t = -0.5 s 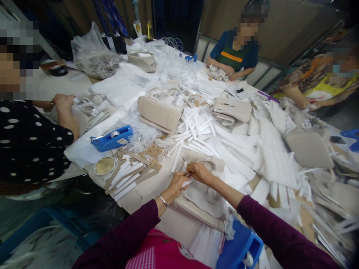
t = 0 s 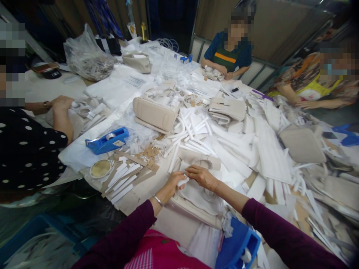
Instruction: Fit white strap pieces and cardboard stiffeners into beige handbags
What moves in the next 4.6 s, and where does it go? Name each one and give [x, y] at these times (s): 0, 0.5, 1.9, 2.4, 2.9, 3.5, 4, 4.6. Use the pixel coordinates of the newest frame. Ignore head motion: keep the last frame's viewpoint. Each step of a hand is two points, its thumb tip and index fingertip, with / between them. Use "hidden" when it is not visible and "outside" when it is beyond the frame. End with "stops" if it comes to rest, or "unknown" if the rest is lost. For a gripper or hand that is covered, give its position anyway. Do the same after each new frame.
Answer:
folded beige handbag with white-wrapped straps: [201, 194] [198, 194] [198, 185] [198, 192] [195, 191] stops
left hand: [188, 178]/[188, 178] [190, 177]/[188, 179] [195, 185]/[190, 177] [192, 181]/[188, 175] unknown
right hand: [190, 179]/[184, 177] [202, 179]/[199, 171] unknown

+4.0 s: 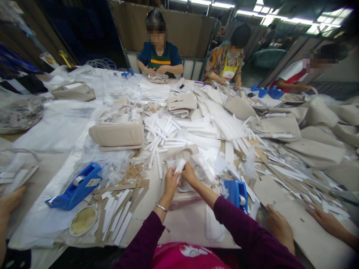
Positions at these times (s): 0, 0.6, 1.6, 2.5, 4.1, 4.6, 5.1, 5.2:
folded beige handbag with white-wrapped straps: [188, 178] [188, 178] [194, 178] [193, 180] [121, 102] stops
beige handbag with open flap and metal clasp: hidden [184, 209] [184, 209] [184, 209] [189, 188] [189, 190] [187, 192] [186, 190]
left hand: [180, 172]/[178, 170] [177, 173]/[174, 169] [180, 199]/[176, 188] [198, 186]/[201, 181] [157, 212]/[155, 220] [162, 190]/[159, 186] [172, 177]/[166, 175] [171, 176]/[164, 174]
right hand: [181, 172]/[182, 166] [190, 173]/[191, 164] [216, 197]/[215, 185] [201, 206]/[200, 201] [214, 185]/[213, 173] [214, 175]/[214, 164] [172, 170]/[170, 168] [169, 168]/[168, 168]

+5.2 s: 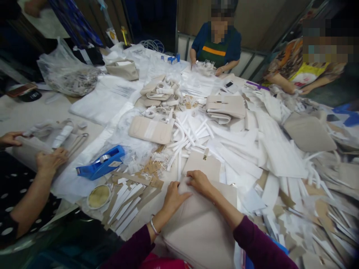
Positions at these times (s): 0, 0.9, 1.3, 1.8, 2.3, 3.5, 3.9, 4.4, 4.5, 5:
beige handbag with open flap and metal clasp: [201, 217] [191, 209] [197, 210] [197, 216] [202, 217] [209, 220] [209, 219] [212, 218] [211, 217] [205, 213]
left hand: [189, 193]/[182, 186] [176, 177]/[177, 181] [198, 188]/[204, 187] [196, 192]/[198, 189] [199, 190]/[206, 177] [229, 199]/[226, 197] [231, 200]/[226, 198] [230, 197]/[227, 196] [229, 196]/[226, 195] [221, 189]/[225, 188]
right hand: [189, 182]/[188, 180] [184, 201]/[183, 186] [183, 200]/[179, 189] [179, 256]/[173, 227] [237, 217]/[244, 206] [243, 221]/[241, 207] [238, 224]/[241, 207] [231, 212]/[226, 198] [225, 209]/[223, 195] [222, 194]/[221, 190]

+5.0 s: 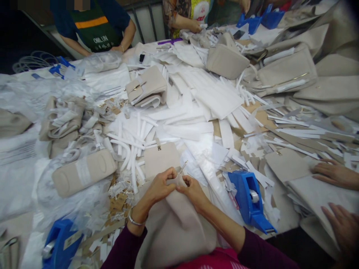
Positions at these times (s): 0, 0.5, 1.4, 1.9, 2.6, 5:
beige handbag with open flap and metal clasp: [175, 218] [172, 219] [172, 228] [172, 222] [172, 214] [169, 218]
left hand: [173, 186]/[175, 182] [130, 203]/[131, 198] [142, 206]/[147, 200] [142, 198]/[144, 195] [144, 189]/[149, 192] unknown
right hand: [178, 188]/[178, 182] [180, 186]/[180, 181] [178, 194]/[181, 194] [178, 190]/[183, 193] [181, 182]/[186, 187] [182, 195]/[181, 178]

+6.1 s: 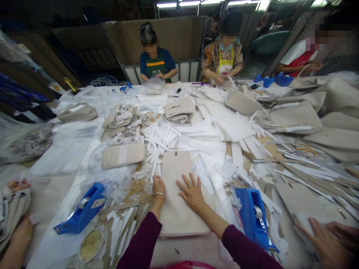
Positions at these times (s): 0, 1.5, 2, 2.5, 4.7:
beige handbag with open flap and metal clasp: [181, 200] [187, 195] stops
left hand: [160, 181]/[159, 178] [184, 192]/[182, 180] [184, 191]/[182, 179] unknown

